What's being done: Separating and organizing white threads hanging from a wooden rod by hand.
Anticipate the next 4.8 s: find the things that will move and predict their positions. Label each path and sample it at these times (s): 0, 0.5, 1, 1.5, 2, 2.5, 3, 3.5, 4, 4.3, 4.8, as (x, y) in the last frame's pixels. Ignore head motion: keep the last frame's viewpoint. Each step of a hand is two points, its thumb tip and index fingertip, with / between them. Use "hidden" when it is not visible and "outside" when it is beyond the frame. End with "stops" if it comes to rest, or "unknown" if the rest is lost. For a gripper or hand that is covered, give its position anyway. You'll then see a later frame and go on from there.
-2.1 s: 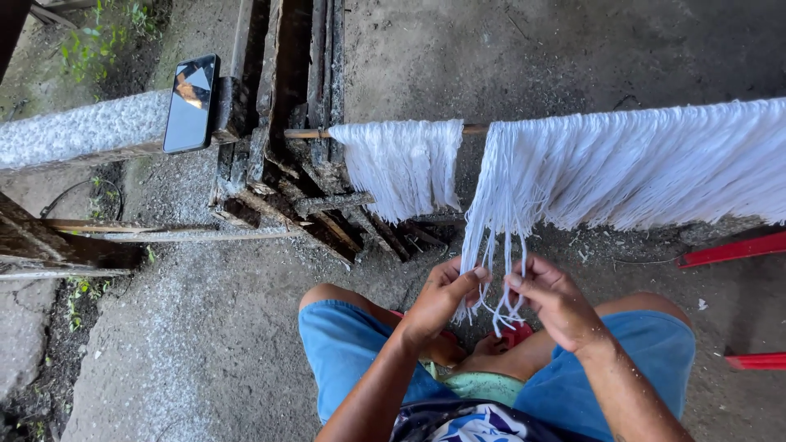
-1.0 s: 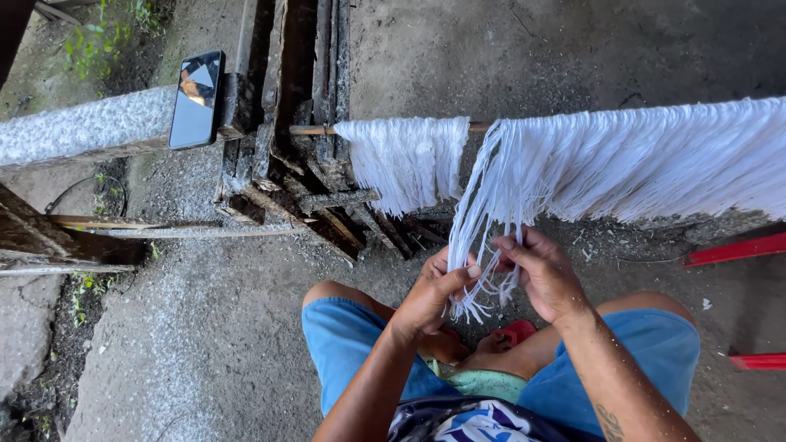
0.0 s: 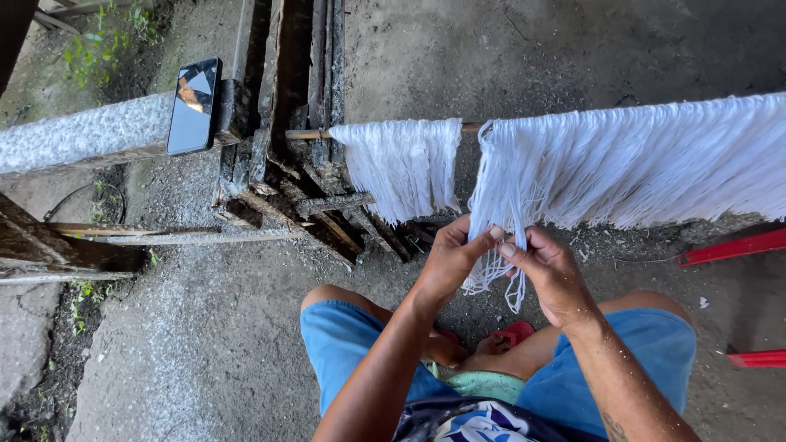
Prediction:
bunch of white threads: (497, 215) (485, 223) (499, 213) (488, 215) (499, 214) (487, 210) (485, 213) (491, 215) (468, 212) (480, 223) (478, 226)
left hand: (507, 227)/(508, 231) (491, 235)/(484, 253) (515, 238)/(508, 242) (489, 237)/(485, 240) (512, 237)/(507, 247) (482, 232)/(483, 228) (504, 238)/(498, 238) (507, 259)/(502, 259) (474, 242)/(477, 241) (493, 260)/(495, 254) (486, 283)/(487, 294)
right hand: (505, 246)/(504, 249) (513, 232)/(518, 239) (490, 255)/(493, 253) (514, 252)/(516, 248) (516, 253)/(522, 252) (524, 269)/(513, 281) (521, 245)/(513, 243) (494, 234)/(495, 239) (512, 247)/(511, 229) (515, 249)/(518, 233) (546, 241)/(530, 235)

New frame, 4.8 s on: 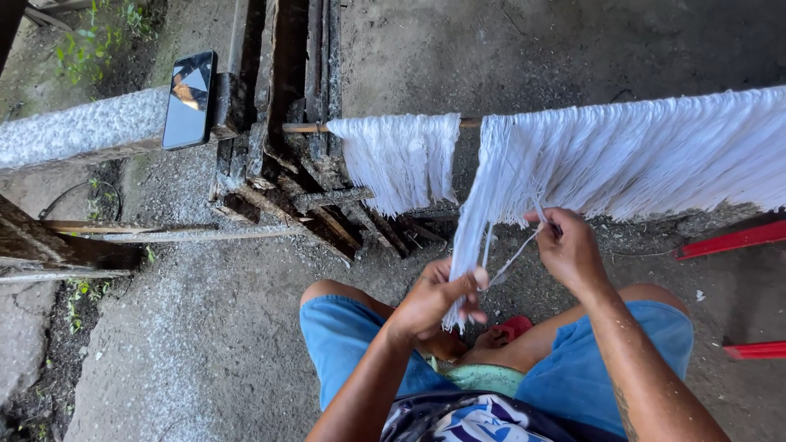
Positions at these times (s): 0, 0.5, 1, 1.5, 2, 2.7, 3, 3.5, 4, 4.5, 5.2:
bunch of white threads: (476, 219) (483, 209) (473, 194) (486, 211) (483, 206) (484, 210) (495, 206) (494, 211) (497, 211) (497, 209) (492, 207)
left hand: (485, 275)/(486, 286) (475, 240)/(473, 256) (429, 228)/(441, 223) (488, 251)/(483, 255) (463, 232)/(464, 228) (484, 265)/(475, 265) (448, 234)/(457, 239) (468, 253)/(480, 265) (482, 256)/(479, 260) (473, 259)/(472, 266) (488, 269)/(481, 270)
right hand: (544, 233)/(528, 228) (477, 224)/(478, 227) (523, 222)/(516, 221) (486, 232)/(484, 232) (490, 235)/(489, 236) (465, 230)/(473, 241) (515, 231)/(509, 224) (519, 215)/(513, 207) (479, 242)/(480, 247) (497, 239)/(494, 243) (480, 231)/(481, 237)

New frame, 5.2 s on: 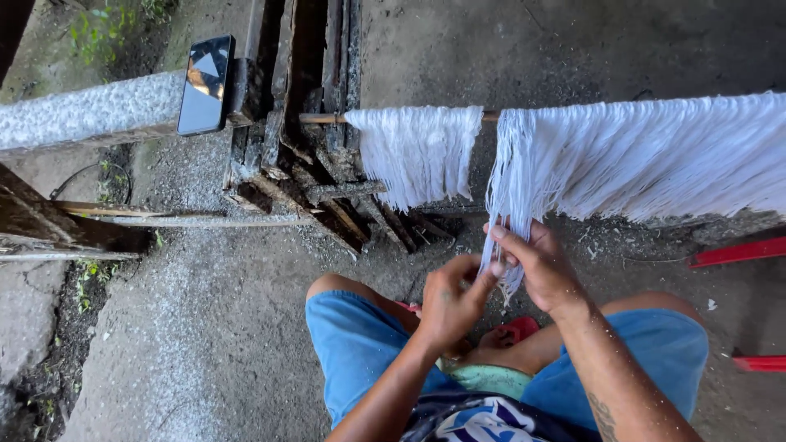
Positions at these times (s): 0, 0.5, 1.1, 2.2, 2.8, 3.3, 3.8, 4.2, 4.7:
bunch of white threads: (511, 206) (524, 208) (518, 212) (526, 210) (522, 213) (516, 213) (528, 217) (534, 173) (534, 173)
left hand: (504, 269)/(496, 269) (465, 231)/(468, 233) (481, 258)/(477, 263) (478, 279)/(480, 292) (481, 289)/(478, 294) (476, 287)/(471, 291) (510, 325)/(506, 336) (449, 231)/(443, 239) (453, 119)/(456, 111)
right hand: (497, 230)/(497, 236) (529, 225)/(528, 226) (490, 245)/(480, 247) (496, 253)/(490, 255) (491, 268)/(490, 273) (481, 266)/(484, 273) (498, 261)/(494, 272) (579, 274)/(602, 253) (472, 133)/(468, 125)

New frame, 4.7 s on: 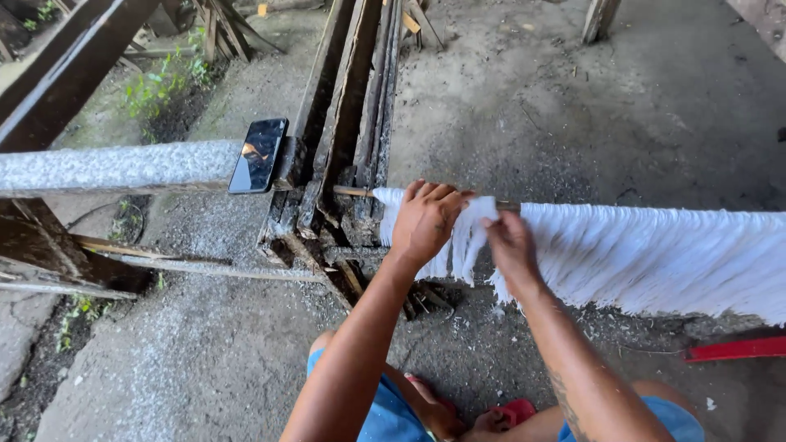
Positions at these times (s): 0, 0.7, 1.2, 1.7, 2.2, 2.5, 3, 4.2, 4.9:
bunch of white threads: (522, 252) (509, 276) (522, 288) (535, 301) (531, 279) (525, 279) (540, 273) (557, 278) (551, 286)
left hand: (468, 205)/(470, 198) (471, 226)/(466, 205) (493, 288)/(497, 279) (508, 272)/(506, 275) (519, 307)/(512, 302) (493, 287)/(493, 284) (494, 286)/(496, 301) (533, 312)/(526, 312) (512, 307)/(517, 309)
right hand: (483, 217)/(479, 210) (489, 298)/(482, 306) (513, 341)/(501, 350) (529, 349)/(502, 353) (525, 296)/(524, 294) (545, 301)/(539, 304) (565, 301)/(551, 320) (543, 305)/(539, 302) (556, 293)/(559, 293)

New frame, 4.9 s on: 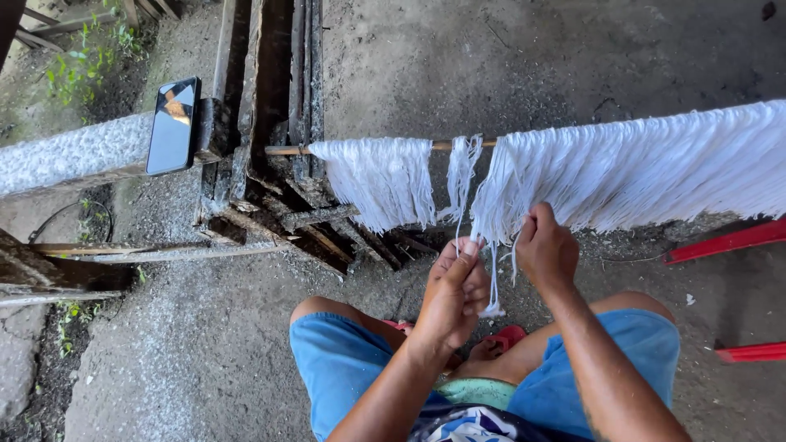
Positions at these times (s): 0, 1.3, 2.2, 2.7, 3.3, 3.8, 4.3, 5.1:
bunch of white threads: (494, 219) (495, 212) (491, 218) (497, 216) (487, 215) (501, 215) (511, 211) (469, 211)
left hand: (472, 245)/(478, 245) (483, 240)/(484, 241) (449, 264)/(458, 280) (442, 270)/(445, 281) (471, 252)/(475, 254) (440, 260)/(453, 270) (456, 246)/(458, 224) (457, 248)/(461, 245)
right hand: (526, 221)/(530, 220) (483, 259)/(489, 259) (489, 259)/(481, 256) (500, 253)/(501, 252) (473, 249)/(473, 250) (512, 240)/(507, 246) (521, 258)/(513, 280) (475, 235)/(470, 238)

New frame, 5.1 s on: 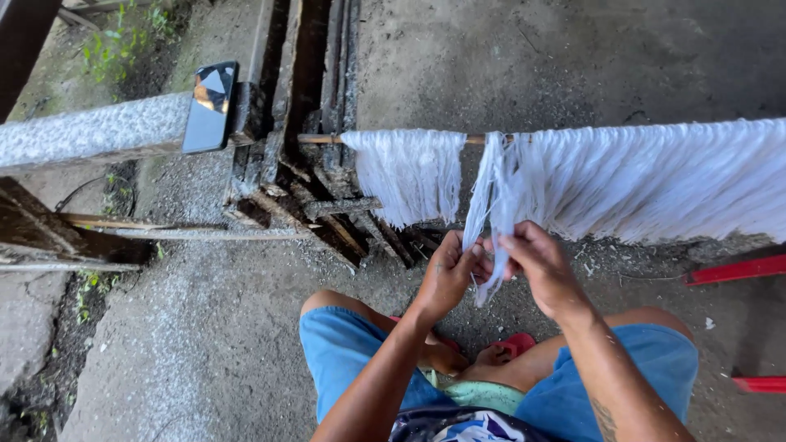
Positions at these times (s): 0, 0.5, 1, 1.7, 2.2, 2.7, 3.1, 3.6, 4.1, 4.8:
bunch of white threads: (494, 211) (506, 221) (499, 216) (491, 225) (499, 215) (501, 215) (478, 213) (493, 213) (493, 220) (501, 217)
left hand: (478, 247)/(482, 244) (487, 237)/(492, 229) (505, 261)/(505, 260) (484, 266)/(487, 276) (485, 263)/(485, 264) (509, 246)/(506, 249) (469, 246)/(474, 254) (451, 257)/(461, 266) (469, 272)/(484, 270) (460, 258)/(473, 265)
right hand: (499, 235)/(493, 238) (511, 274)/(502, 275) (518, 265)/(507, 255) (548, 250)/(540, 245) (497, 254)/(495, 257) (500, 255)/(502, 256) (548, 237)/(534, 228) (507, 243)/(500, 249) (470, 260)/(463, 255) (485, 257)/(487, 254)

